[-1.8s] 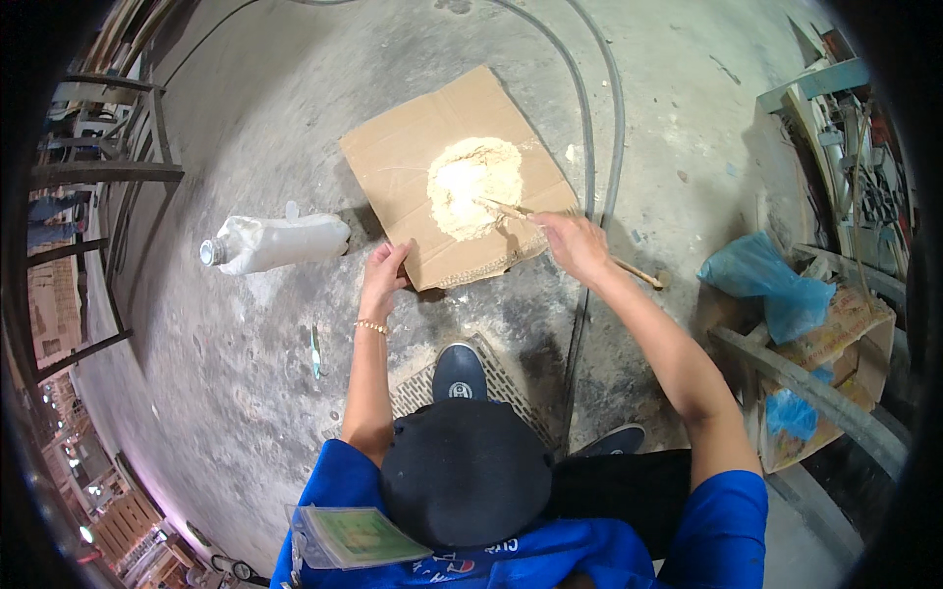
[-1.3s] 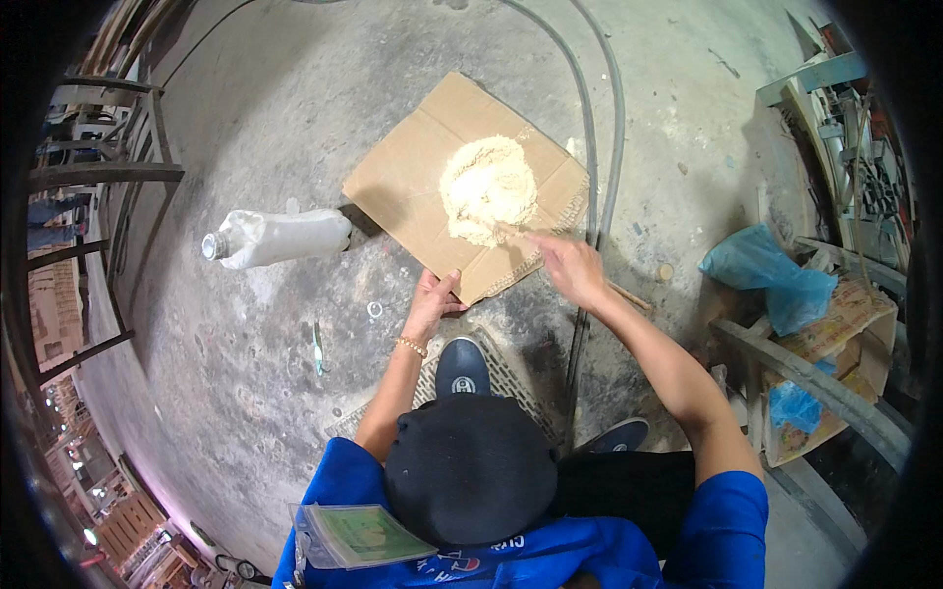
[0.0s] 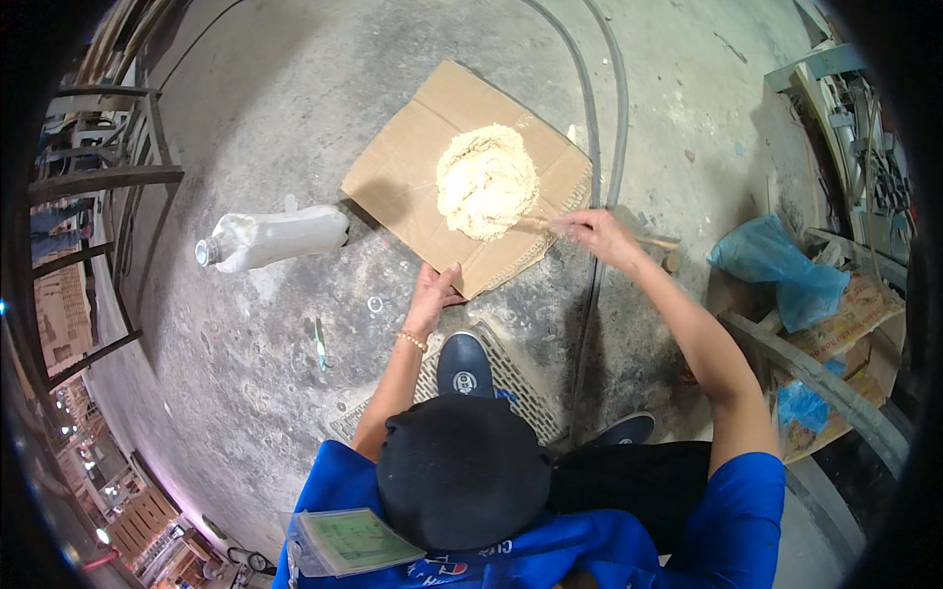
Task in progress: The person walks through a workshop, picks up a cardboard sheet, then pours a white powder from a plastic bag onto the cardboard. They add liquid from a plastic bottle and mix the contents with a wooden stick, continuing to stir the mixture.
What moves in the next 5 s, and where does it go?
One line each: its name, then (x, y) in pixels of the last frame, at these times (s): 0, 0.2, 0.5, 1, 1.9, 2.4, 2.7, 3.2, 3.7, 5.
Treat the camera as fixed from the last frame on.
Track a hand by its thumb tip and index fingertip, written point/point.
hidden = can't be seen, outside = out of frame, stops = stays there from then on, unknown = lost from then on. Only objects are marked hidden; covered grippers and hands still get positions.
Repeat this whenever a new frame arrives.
wooden stick: (589, 230) (601, 211) (572, 229) (586, 201) (590, 197) (580, 177) (587, 199) (555, 243) (574, 240) (542, 228)
right hand: (568, 226)/(552, 218) (582, 204)/(563, 192) (554, 215)/(544, 204) (567, 195)/(552, 186) (564, 192)/(551, 189) (547, 166)/(533, 160) (569, 197)/(557, 192) (553, 239)/(542, 222) (559, 238)/(543, 231) (522, 223)/(507, 218)

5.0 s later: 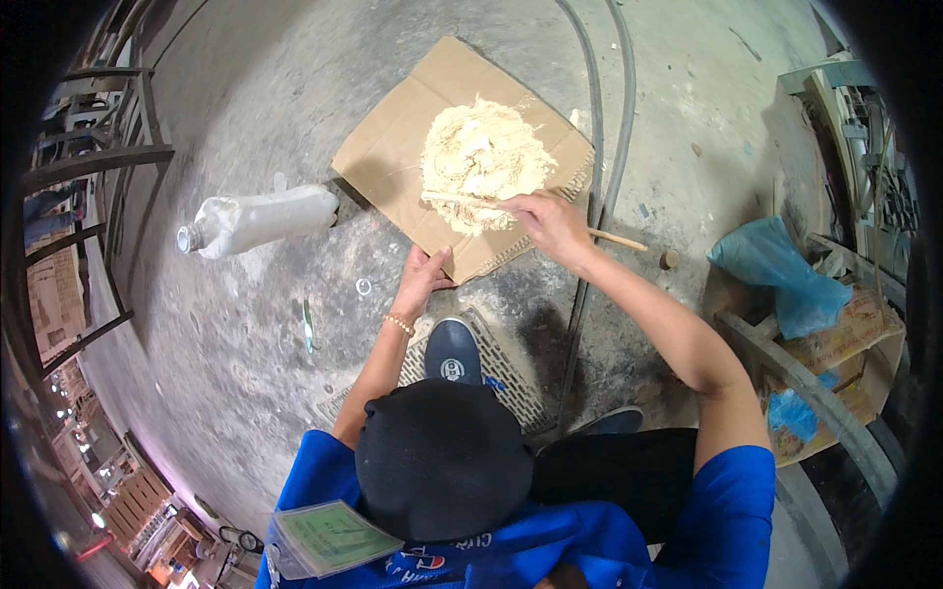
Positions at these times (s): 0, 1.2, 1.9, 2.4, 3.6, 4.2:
wooden stick: (538, 215) (599, 180) (589, 180) (564, 194) (578, 190) (588, 177)
right hand: (517, 209)/(502, 204) (577, 168)/(564, 158) (565, 178)/(551, 174) (532, 187)/(521, 180) (552, 179)/(541, 172) (571, 176)/(560, 173)

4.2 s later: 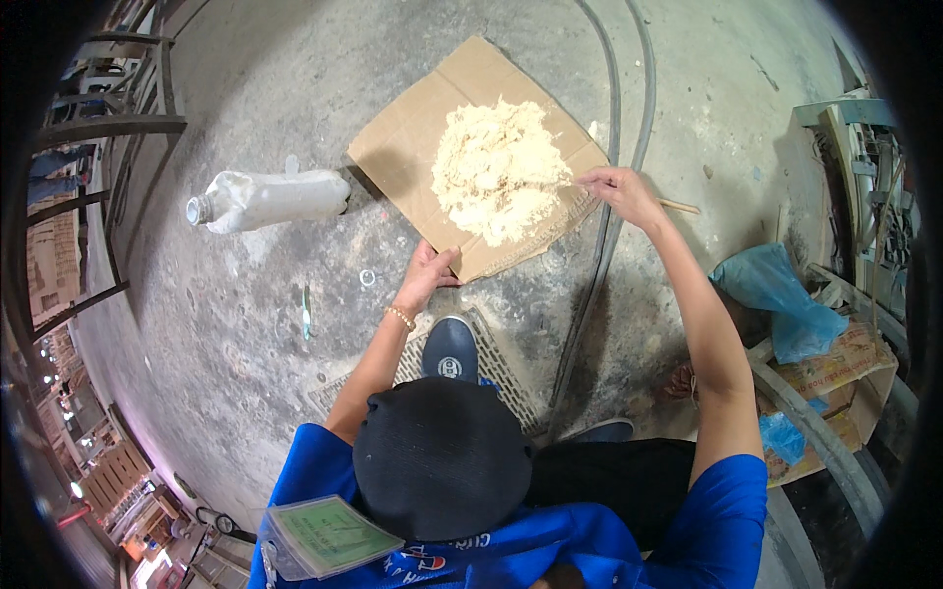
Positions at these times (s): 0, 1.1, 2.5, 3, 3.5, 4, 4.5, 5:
wooden stick: (604, 188) (622, 216) (667, 209) (681, 210) stops
white plastic bottle: (270, 199) (270, 199) (486, 100) (485, 68) (459, 66) (450, 65) (450, 67) (436, 64)
left hand: (456, 246)/(452, 234) (360, 210)/(312, 220) (356, 91)/(515, 41) (328, 56)/(514, 8) (307, 59)/(484, 4) (300, 77)/(469, 8) (291, 74)/(464, 9) (284, 74)/outside
right hand: (587, 186)/(576, 181) (598, 207)/(589, 202) (638, 213)/(629, 202) (658, 211)/(646, 202) stops

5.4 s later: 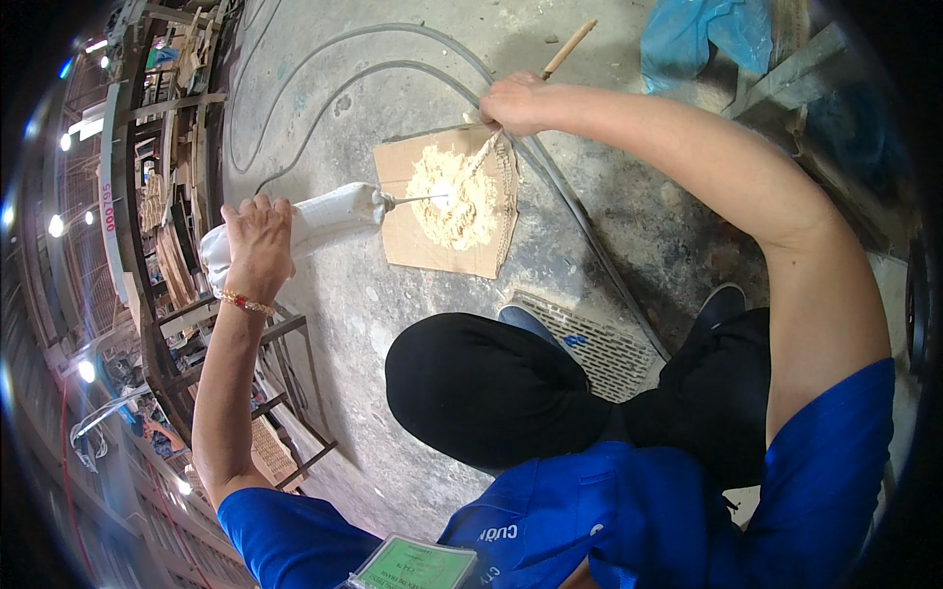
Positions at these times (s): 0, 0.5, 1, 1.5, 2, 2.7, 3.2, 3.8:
left hand: (276, 266)/(281, 210) (271, 239)/(276, 217) (284, 249)/(286, 228) (287, 276)/(289, 222) (282, 275)/(277, 222) (275, 262)/(278, 222) (281, 276)/(282, 219) (290, 275)/(289, 218)

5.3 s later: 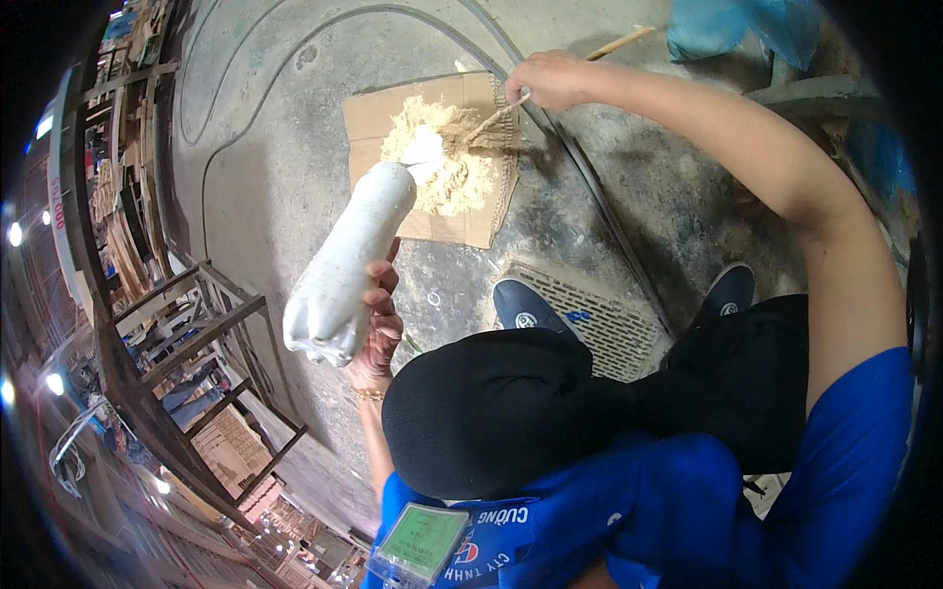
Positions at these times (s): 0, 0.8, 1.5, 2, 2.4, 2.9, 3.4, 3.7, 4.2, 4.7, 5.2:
wooden stick: (550, 82) (547, 65) (516, 103) (532, 128) (536, 105) (531, 128) (503, 119) (526, 112) (515, 157) (529, 92) (519, 159)
white plastic bottle: (351, 261) (270, 307) (291, 296) stops
left hand: (317, 282)/(394, 240) (241, 360)/(318, 267) (259, 327)/(331, 245) (263, 317)/(331, 239) (262, 317)/(336, 234) (259, 322)/(331, 237) (259, 318)/(336, 235) stops
right hand: (540, 89)/(519, 99) (536, 86)/(513, 93) (487, 116)/(470, 120) (496, 143)/(486, 145) (499, 113)/(486, 112) (490, 141)/(484, 147) (460, 135)/(453, 137) (505, 124)/(494, 128) (475, 159)/(465, 162) (499, 104)/(488, 106) (488, 170)/(478, 173)

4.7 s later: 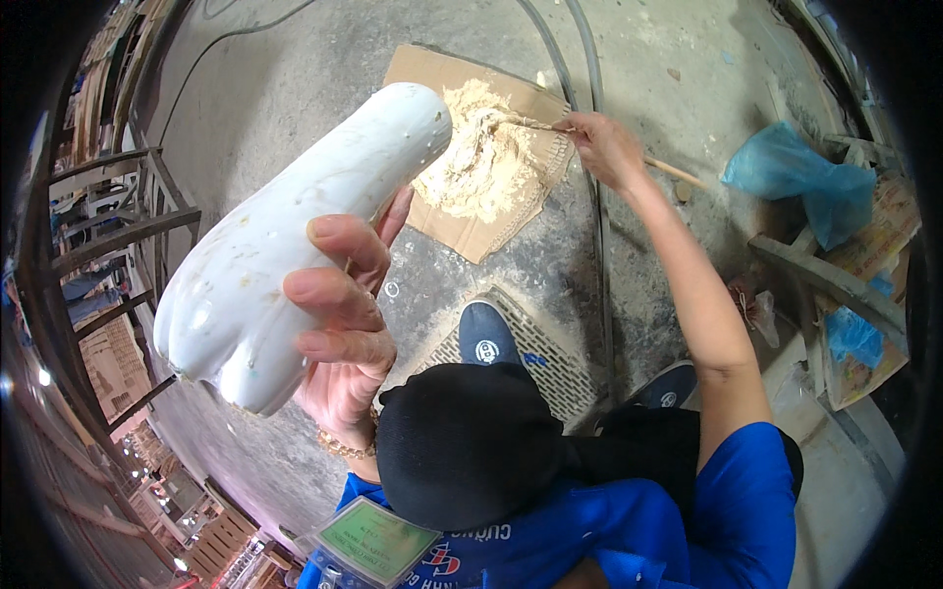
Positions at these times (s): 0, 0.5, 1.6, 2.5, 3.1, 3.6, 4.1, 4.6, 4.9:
brown cardboard sheet: (474, 149) (474, 149) (474, 149) (474, 149) (474, 149) (474, 149) (474, 149) (474, 149) (451, 147)
wooden stick: (601, 143) (555, 195) (586, 182) (579, 181) (579, 185) (579, 187) (547, 201) (595, 156) (594, 150)
white plastic bottle: (302, 243) (301, 244) (376, 181) (260, 239) (277, 243) stops
left hand: (245, 259)/(404, 187) (247, 258)/(401, 193) (387, 237)/(347, 213) (307, 224)/(272, 226) (311, 223)/(269, 237) (311, 222)/(271, 239) (381, 231)/(374, 233) (403, 208)/(405, 210) (399, 197)/(396, 192)
right hand: (568, 137)/(555, 132) (522, 190)/(508, 188) (550, 178)/(540, 172) (556, 179)/(545, 173) (557, 179)/(545, 172) (553, 180)/(541, 173) (521, 202)/(511, 199) (561, 140)/(555, 137) (558, 136)/(552, 133)

